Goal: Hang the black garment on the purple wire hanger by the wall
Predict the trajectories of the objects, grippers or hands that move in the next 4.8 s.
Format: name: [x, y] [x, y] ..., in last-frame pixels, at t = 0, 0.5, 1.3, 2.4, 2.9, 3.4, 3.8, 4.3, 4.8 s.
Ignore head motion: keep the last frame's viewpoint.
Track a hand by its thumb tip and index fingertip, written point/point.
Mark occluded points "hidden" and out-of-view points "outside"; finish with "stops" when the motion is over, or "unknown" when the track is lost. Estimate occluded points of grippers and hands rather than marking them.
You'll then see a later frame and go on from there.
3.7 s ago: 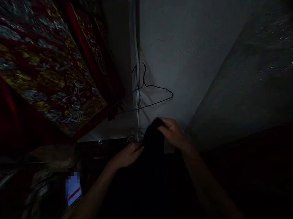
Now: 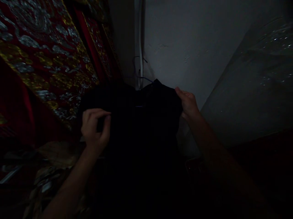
black garment: [140, 143] [141, 150] [137, 149] [137, 150] [140, 154] [126, 152] [138, 170] [146, 177] [134, 170]
purple wire hanger: [139, 84] [139, 94] stops
left hand: [110, 117]/[111, 114] [141, 143]/[141, 142] [139, 158]/[139, 159] [142, 159]/[142, 161] [142, 108]/[143, 109] [88, 118]/[96, 117] [128, 132]/[130, 134] [150, 155]/[151, 158] [122, 156]/[124, 153]
right hand: [174, 89]/[170, 96] [179, 109]/[181, 110] [143, 145]/[147, 154] [137, 104]/[139, 112] [143, 106]/[144, 115] [139, 139]/[141, 148] [147, 146]/[150, 140] [164, 134]/[154, 125] [150, 113]/[152, 118]

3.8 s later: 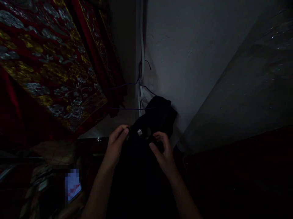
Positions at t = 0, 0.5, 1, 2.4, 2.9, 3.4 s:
black garment: [140, 167] [149, 175] [136, 167] [145, 149] [144, 141] [136, 181]
purple wire hanger: [137, 94] [137, 94] [137, 94] [140, 88] [118, 80] [135, 124]
left hand: [129, 129]/[131, 131] [152, 152]/[153, 155] [123, 154]/[124, 150] [115, 96]/[118, 95] [108, 93]/[108, 94] [142, 121]/[143, 128]
right hand: [149, 143]/[152, 137] [167, 130]/[156, 122] [152, 108]/[153, 114] unknown

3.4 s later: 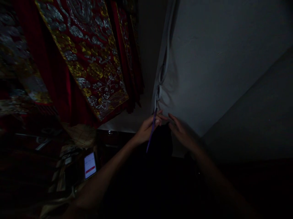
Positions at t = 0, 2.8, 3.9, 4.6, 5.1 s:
black garment: [149, 173] [143, 139] [152, 138] [153, 140] [153, 160]
purple wire hanger: [154, 122] [166, 89] stops
right hand: [169, 125]/[166, 117] [149, 144]/[146, 146] [169, 99]/[166, 105] [160, 119]/[160, 124] [168, 134]/[168, 139]

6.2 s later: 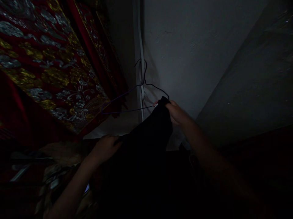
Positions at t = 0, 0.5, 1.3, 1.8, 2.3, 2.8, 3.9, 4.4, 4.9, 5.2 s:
black garment: [142, 164] [139, 158] [153, 150] [155, 149] [172, 143] [137, 175] [142, 138] [145, 141] [141, 147] [138, 147]
purple wire hanger: [142, 94] [142, 94] [147, 87] [147, 89] [169, 69] [114, 141] [133, 76] [138, 90] stops
left hand: [121, 142]/[121, 143] [109, 124]/[109, 114] [115, 94]/[116, 93] [119, 95]/[117, 96] [134, 96]/[135, 86] [118, 147]/[124, 142] [140, 125]/[132, 122] [136, 128]/[135, 129] [136, 147]/[137, 147] [135, 149]/[135, 148]
right hand: [160, 104]/[155, 104] [162, 106]/[169, 113] [192, 96]/[190, 100] unknown

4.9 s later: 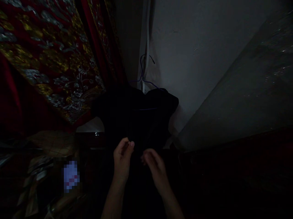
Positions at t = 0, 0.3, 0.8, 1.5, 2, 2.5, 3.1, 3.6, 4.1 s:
black garment: [136, 143] [134, 143] [136, 144] [141, 145] [140, 148] [130, 148] [141, 177] [143, 169] [135, 162]
left hand: [132, 143]/[133, 142] [131, 144]/[131, 144] [138, 155]/[139, 156] [135, 127]/[136, 123] [140, 102]/[141, 103] [105, 124]/[105, 129] [144, 132]/[144, 134] [134, 147]/[133, 148] [106, 131]/[102, 127]
right hand: [151, 151]/[149, 154] [137, 153]/[139, 162] [138, 154]/[139, 161] [144, 107]/[144, 112] [144, 108]/[145, 112] [146, 143]/[145, 149] [138, 143]/[136, 136] [163, 107]/[159, 99] [155, 107]/[160, 115]

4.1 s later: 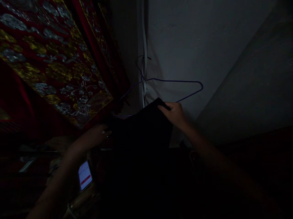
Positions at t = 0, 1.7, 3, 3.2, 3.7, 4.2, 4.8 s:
black garment: [142, 161] [153, 146] [142, 150] [150, 138] [148, 145] [143, 144] [140, 144]
purple wire hanger: [147, 91] [143, 85] [161, 93] [165, 69] [151, 85] stops
left hand: [113, 132]/[108, 129] [115, 99]/[118, 99] [127, 126]/[132, 128] [121, 127]/[128, 125] [131, 142]/[129, 139] [134, 148]/[131, 144] [133, 152]/[124, 145]
right hand: [159, 105]/[165, 113] [206, 89]/[189, 93] [178, 123]/[185, 107] [179, 107]/[190, 89] [165, 136]/[164, 135] [150, 149]/[149, 151] [151, 153]/[150, 159]

